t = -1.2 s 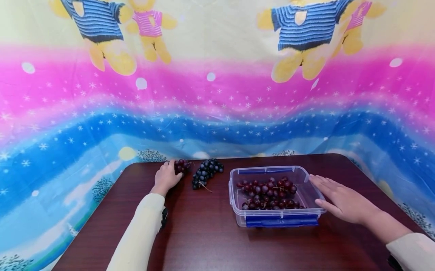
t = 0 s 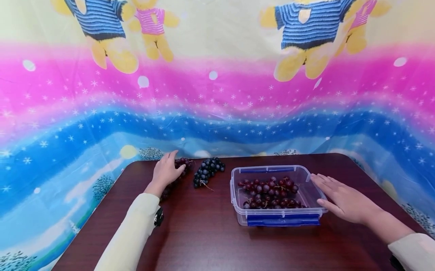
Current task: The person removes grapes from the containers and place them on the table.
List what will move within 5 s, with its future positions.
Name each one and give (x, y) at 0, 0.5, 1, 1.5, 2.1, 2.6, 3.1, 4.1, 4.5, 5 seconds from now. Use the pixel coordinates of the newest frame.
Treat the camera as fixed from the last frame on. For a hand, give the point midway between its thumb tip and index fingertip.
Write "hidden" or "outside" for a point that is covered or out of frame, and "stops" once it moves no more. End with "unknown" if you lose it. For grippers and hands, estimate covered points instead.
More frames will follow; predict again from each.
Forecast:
left hand: (183, 158) (195, 155) (217, 157) (240, 164) (263, 176) (271, 183) (271, 186) (272, 187) (270, 189) (268, 191)

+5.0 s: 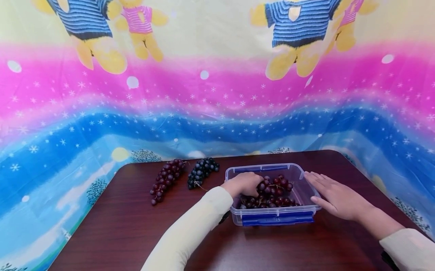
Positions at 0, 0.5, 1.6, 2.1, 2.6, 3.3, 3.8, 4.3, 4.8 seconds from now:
large bunch of red grapes: (268, 186) (268, 186) (269, 186) (271, 183) (273, 184) (271, 181) (270, 180) (268, 177) (265, 173)
left hand: (263, 190) (260, 193) (260, 189) (263, 181) (270, 175) (269, 171) (268, 166) (267, 162) (263, 157)

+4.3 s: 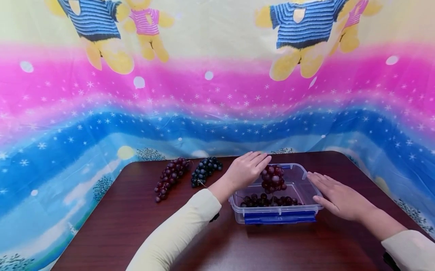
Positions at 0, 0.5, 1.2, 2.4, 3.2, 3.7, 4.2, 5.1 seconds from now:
large bunch of red grapes: (271, 176) (267, 171) (258, 160) (223, 153) (204, 161) (203, 170) (205, 180) (206, 196)
left hand: (270, 161) (266, 157) (256, 147) (219, 140) (202, 149) (201, 158) (204, 166) (199, 190)

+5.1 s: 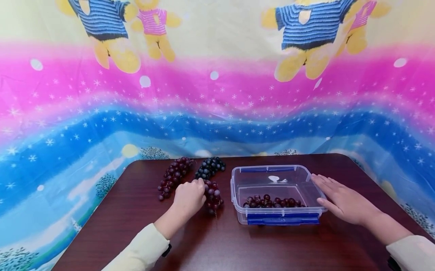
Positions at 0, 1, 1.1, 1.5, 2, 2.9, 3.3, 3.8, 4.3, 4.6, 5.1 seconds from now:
left hand: (202, 189) (198, 209) (198, 208) (199, 205) (201, 201) (201, 200) (200, 198) (201, 193) (212, 185) (222, 181) (240, 178)

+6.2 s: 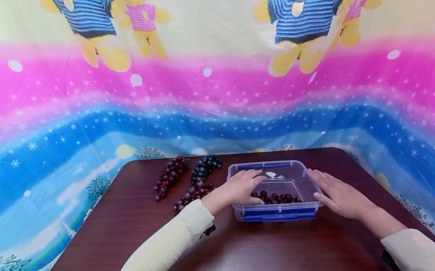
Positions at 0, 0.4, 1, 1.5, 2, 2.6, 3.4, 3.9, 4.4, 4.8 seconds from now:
left hand: (268, 191) (273, 193) (275, 200) (277, 202) (281, 203) (282, 202) (281, 201) (279, 201) (276, 201) (275, 198)

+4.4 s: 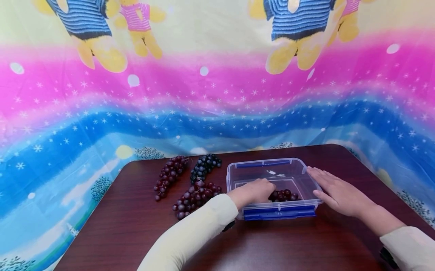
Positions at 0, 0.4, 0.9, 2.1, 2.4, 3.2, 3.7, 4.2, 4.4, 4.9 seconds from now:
bunch of dark red grapes: (275, 196) (275, 196) (274, 196) (274, 197) (273, 196) (274, 191) (275, 186) (275, 182) (274, 178) (273, 172)
left hand: (275, 200) (274, 196) (275, 199) (273, 198) (274, 198) (276, 187) (278, 176) (278, 168) (277, 167) (276, 159)

